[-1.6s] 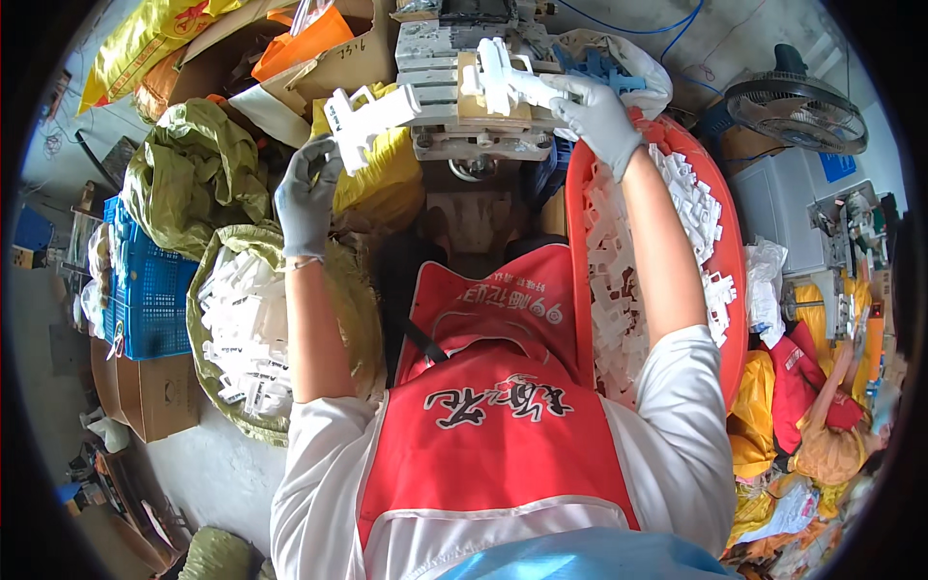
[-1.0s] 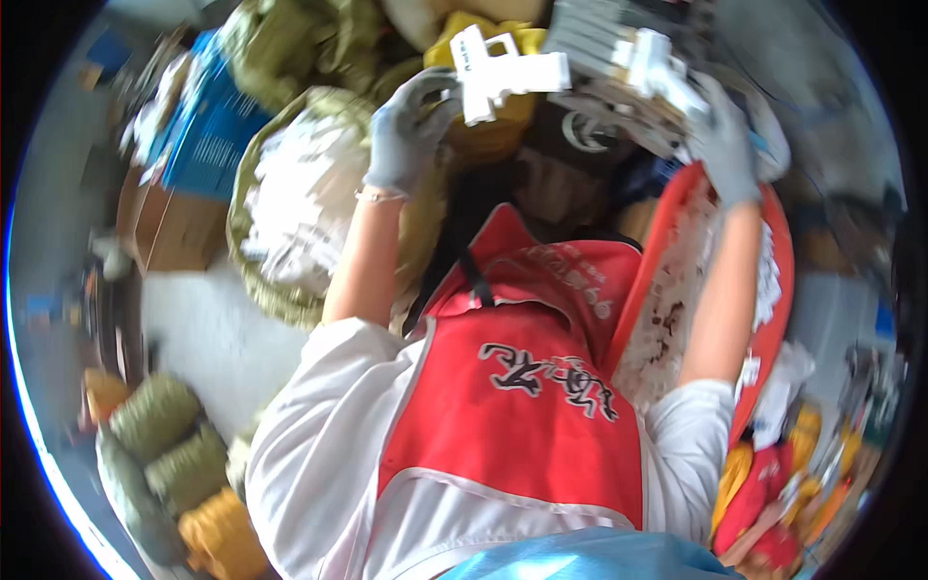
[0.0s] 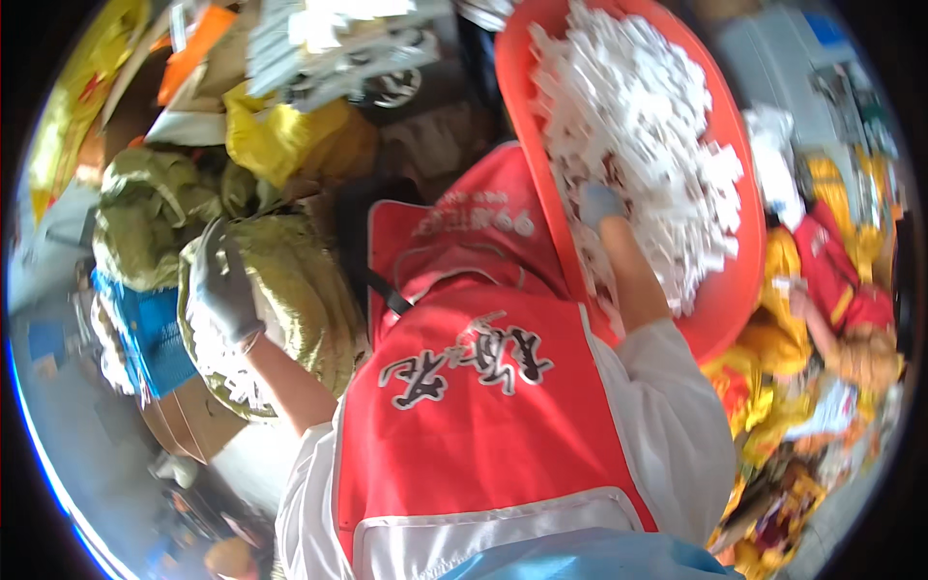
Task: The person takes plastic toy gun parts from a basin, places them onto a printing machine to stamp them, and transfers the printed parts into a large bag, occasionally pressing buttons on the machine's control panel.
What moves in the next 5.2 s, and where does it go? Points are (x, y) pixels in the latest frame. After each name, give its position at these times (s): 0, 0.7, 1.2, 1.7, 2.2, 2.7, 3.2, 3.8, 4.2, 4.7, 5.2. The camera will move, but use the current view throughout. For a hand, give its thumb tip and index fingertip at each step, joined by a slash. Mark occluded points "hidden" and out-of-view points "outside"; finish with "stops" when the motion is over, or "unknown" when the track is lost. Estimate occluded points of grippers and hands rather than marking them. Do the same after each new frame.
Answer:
white plastic toy gun part: (336, 14) (336, 14) (264, 34) (242, 137) (188, 341) hidden hidden hidden hidden hidden hidden
white plastic toy gun part: hidden (621, 130) outside (318, 12) (326, 12) (335, 13) (335, 13) (335, 13) (335, 13) outside (150, 206)
white plastic toy gun part: hidden hidden hidden hidden hidden hidden hidden (629, 180) (629, 153) outside (334, 8)
left hand: (226, 236)/(219, 219) (300, 44)/(289, 21) (257, 79)/(239, 69) (247, 180)/(228, 170) (201, 377)/(189, 371) (197, 285)/(187, 273) (243, 240)/(238, 226) (259, 221)/(256, 205) (269, 80)/(264, 61) (274, 26)/(267, 16) (174, 249)/(163, 237)
right hand: (584, 199)/(586, 186) (641, 163)/(642, 139) (513, 6)/outside (414, 1)/outside (622, 125)/(616, 112) (597, 198)/(604, 188) (614, 198)/(608, 178) (630, 196)/(628, 189) (639, 183)/(631, 168) (576, 48)/(579, 21) (401, 7)/outside

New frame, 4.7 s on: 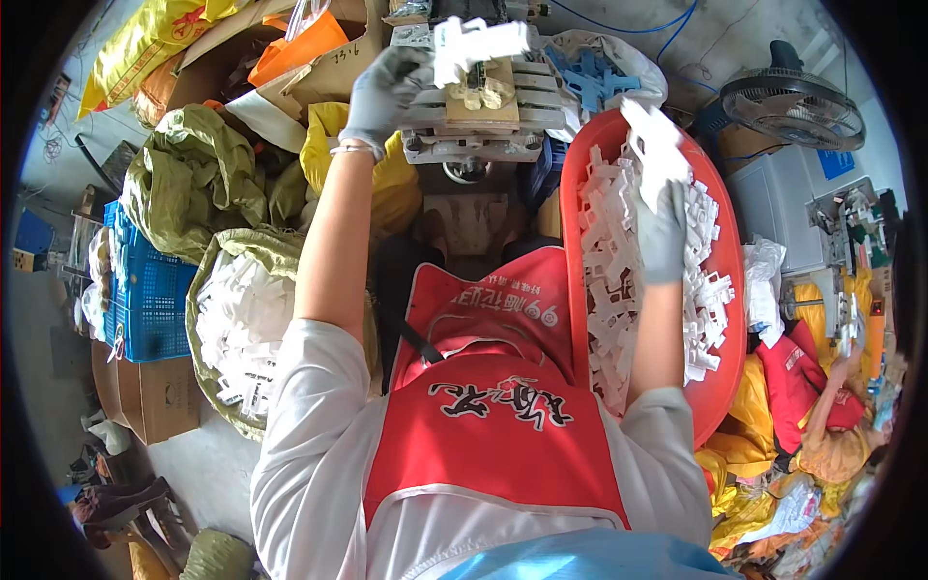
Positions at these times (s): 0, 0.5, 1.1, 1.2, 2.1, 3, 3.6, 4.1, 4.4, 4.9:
white plastic toy gun part: (471, 46) (255, 172) (194, 380) (194, 380) hidden hidden hidden hidden hidden hidden
white plastic toy gun part: (655, 148) (475, 86) (488, 91) (488, 91) (488, 91) (488, 91) (491, 90) (349, 123) (319, 157) (226, 260)
white plastic toy gun part: hidden hidden hidden hidden hidden hidden (641, 253) (490, 87) stops
left hand: (426, 75)/(421, 62) (250, 225)/(243, 208) (203, 381)/(191, 383) (211, 381)/(201, 386) (166, 395)/(161, 396) (318, 200)/(318, 182) (450, 98)/(451, 77) (319, 162)/(310, 142) (288, 204)/(280, 185) (215, 305)/(210, 292)
right hand: (638, 186)/(645, 164) (526, 110)/(505, 85) (306, 272)/(300, 233) (300, 272)/(300, 232) (368, 267)/(364, 222) (606, 277)/(609, 266) (650, 279)/(656, 265) (534, 98)/(526, 79) (548, 117)/(543, 86) (605, 279)/(612, 275)

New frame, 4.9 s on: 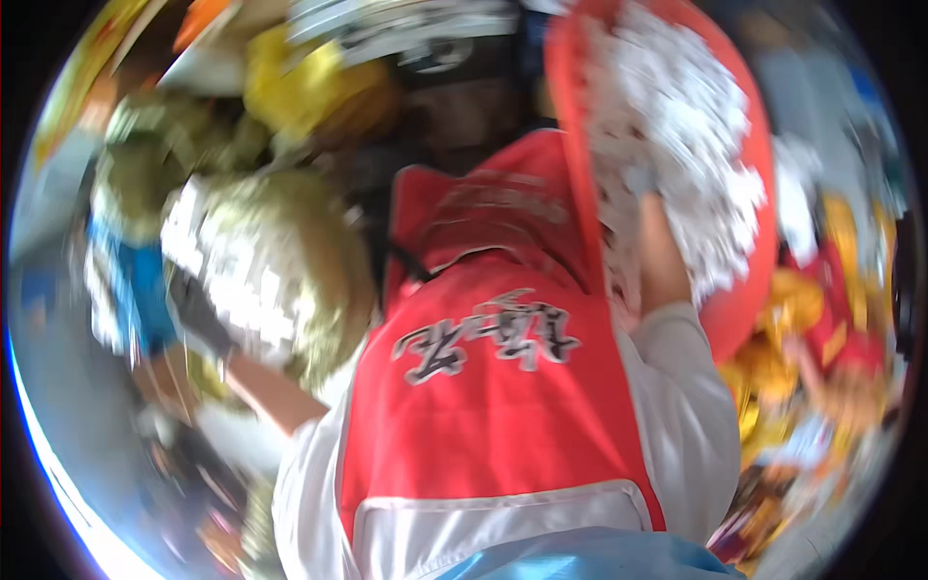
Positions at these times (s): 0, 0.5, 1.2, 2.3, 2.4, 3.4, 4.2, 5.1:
white plastic toy gun part: outside outside outside (216, 170) (216, 169) hidden hidden hidden
white plastic toy gun part: hidden (630, 158) (646, 146) outside outside outside outside (217, 175)
white plastic toy gun part: hidden hidden hidden hidden hidden hidden (640, 16) outside
left hand: (192, 274)/(184, 263) (198, 281)/(186, 275) outside (213, 219)/(204, 201) (212, 221)/(202, 203) (221, 161)/(216, 145) outside (210, 222)/(200, 207)
right hand: (622, 163)/(630, 158) (628, 153)/(622, 140) (658, 170)/(653, 156) (637, 144)/(641, 138) (633, 161)/(637, 157) (626, 191)/(632, 180) (659, 75)/(662, 51) (617, 102)/(614, 91)

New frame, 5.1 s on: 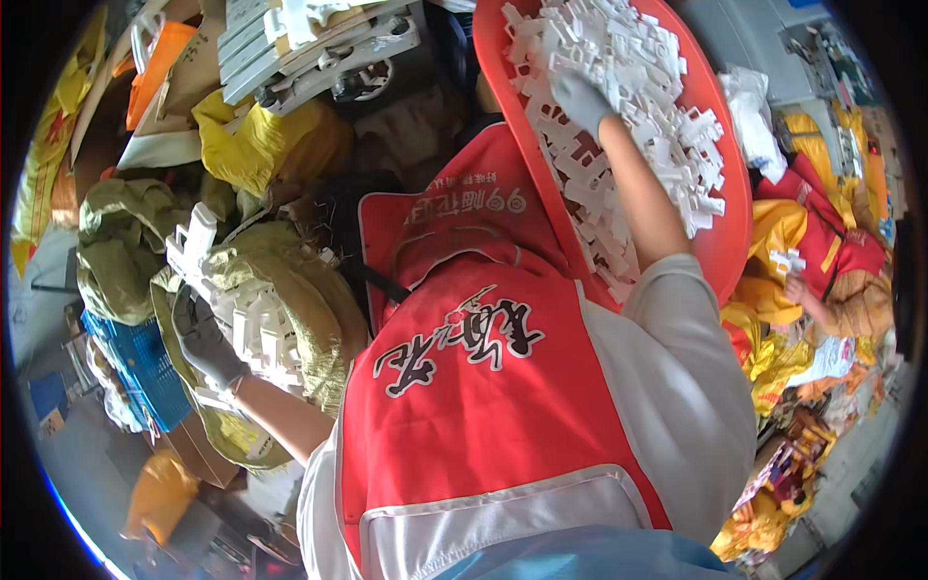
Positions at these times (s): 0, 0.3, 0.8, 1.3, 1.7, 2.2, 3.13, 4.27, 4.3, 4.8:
white plastic toy gun part: (193, 249) (190, 339) hidden hidden hidden hidden hidden hidden hidden hidden
white plastic toy gun part: (309, 12) (309, 12) (309, 12) (309, 12) (309, 12) (270, 18) hidden hidden hidden hidden
white plastic toy gun part: hidden hidden hidden (580, 161) (591, 151) outside hidden (323, 0) stops
left hand: (198, 295)/(184, 283) (206, 376)/(193, 374) (192, 325)/(180, 316) (254, 71)/(246, 52) (290, 38)/(274, 9) (266, 56)/(244, 36) (192, 398)/(183, 387) (253, 89)/(243, 68) (253, 79)/(244, 58) (290, 38)/(270, 7)
right hand: (553, 83)/(549, 74) (575, 93)/(566, 95) (578, 140)/(583, 131) (579, 184)/(580, 174) (603, 165)/(592, 159) (544, 5)/outside (621, 122)/(617, 110) (598, 164)/(598, 138) (599, 164)/(600, 138) (587, 153)/(591, 133)

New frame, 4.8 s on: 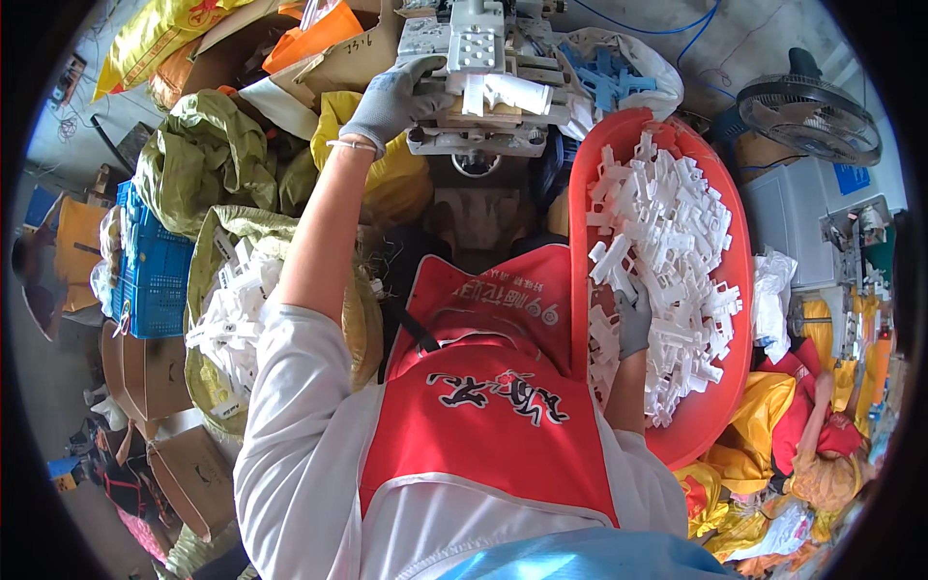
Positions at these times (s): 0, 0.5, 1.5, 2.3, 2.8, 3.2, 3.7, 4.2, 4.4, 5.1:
white plastic toy gun part: (496, 91) (483, 76) (318, 193) (208, 331) hidden hidden hidden hidden hidden hidden
white plastic toy gun part: (613, 265) (630, 159) (494, 86) (494, 86) (494, 86) (494, 86) (494, 86) (494, 86) (492, 85) (410, 17)
white plastic toy gun part: hidden hidden hidden hidden (636, 296) (630, 263) (614, 278) (615, 282) (615, 284) (569, 67)
left hand: (446, 96)/(443, 60) (437, 88)/(429, 58) (279, 231)/(270, 210) (239, 325)/(222, 316) (268, 239)/(259, 221) (330, 201)/(328, 182) (321, 210)/(321, 196) (381, 159)/(385, 141) (438, 99)/(437, 74) (384, 54)/(385, 45)
right hand: (618, 292)/(627, 276) (644, 202)/(651, 182) (624, 220)/(625, 202) (605, 298)/(601, 294) (624, 303)/(635, 296) (629, 280)/(642, 267) (612, 294)/(634, 291) (599, 291)/(610, 269) (615, 289)/(630, 264) (569, 99)/(574, 51)

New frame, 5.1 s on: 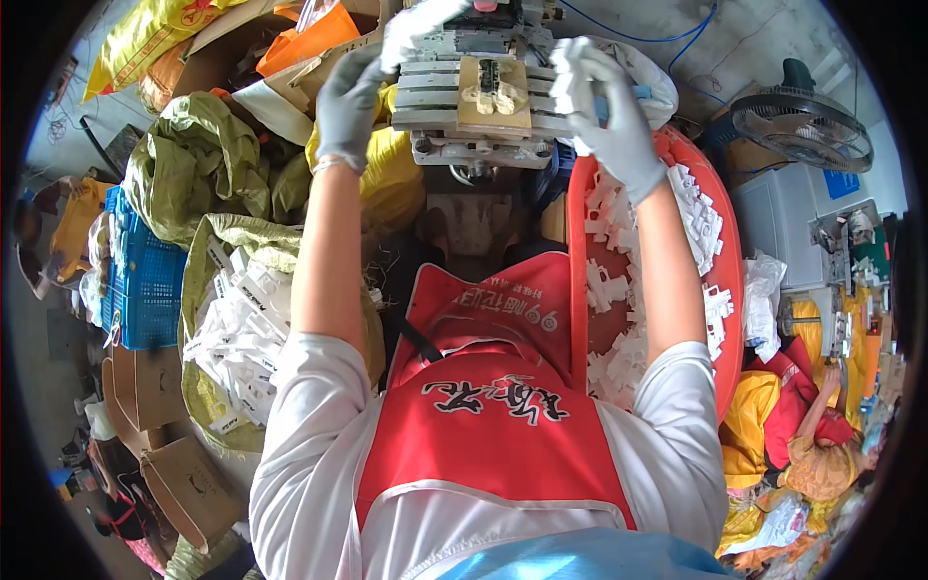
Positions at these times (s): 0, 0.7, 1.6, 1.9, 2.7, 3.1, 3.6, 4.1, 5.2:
white plastic toy gun part: (416, 25) (329, 148) hidden hidden hidden hidden hidden hidden hidden
white plastic toy gun part: (574, 80) (479, 97) (500, 103) (500, 103) (385, 94) (312, 166) (221, 282) hidden hidden
white plastic toy gun part: hidden hidden hidden hidden (520, 87) (499, 112) (499, 112) (499, 112) (411, 115)
white plastic toy gun part: (605, 287) (605, 287) (605, 287) (605, 287) (605, 287) (605, 287) (605, 287) (627, 277) (515, 85)
left hand: (388, 62)/(387, 53) (307, 191)/(299, 170) (318, 238)/(318, 218) (360, 207)/(362, 188) (344, 128)/(336, 109) (275, 217)/(270, 192) (210, 323)/(198, 308) (336, 176)/(334, 154) (363, 140)/(349, 119)
right hand: (574, 112)/(581, 65) (523, 140)/(504, 104) (605, 301)/(611, 278) (609, 299)/(622, 281) (553, 115)/(541, 84) (595, 140)/(598, 113) (601, 298)/(612, 283) (619, 288)/(629, 276) (552, 118)/(539, 85)

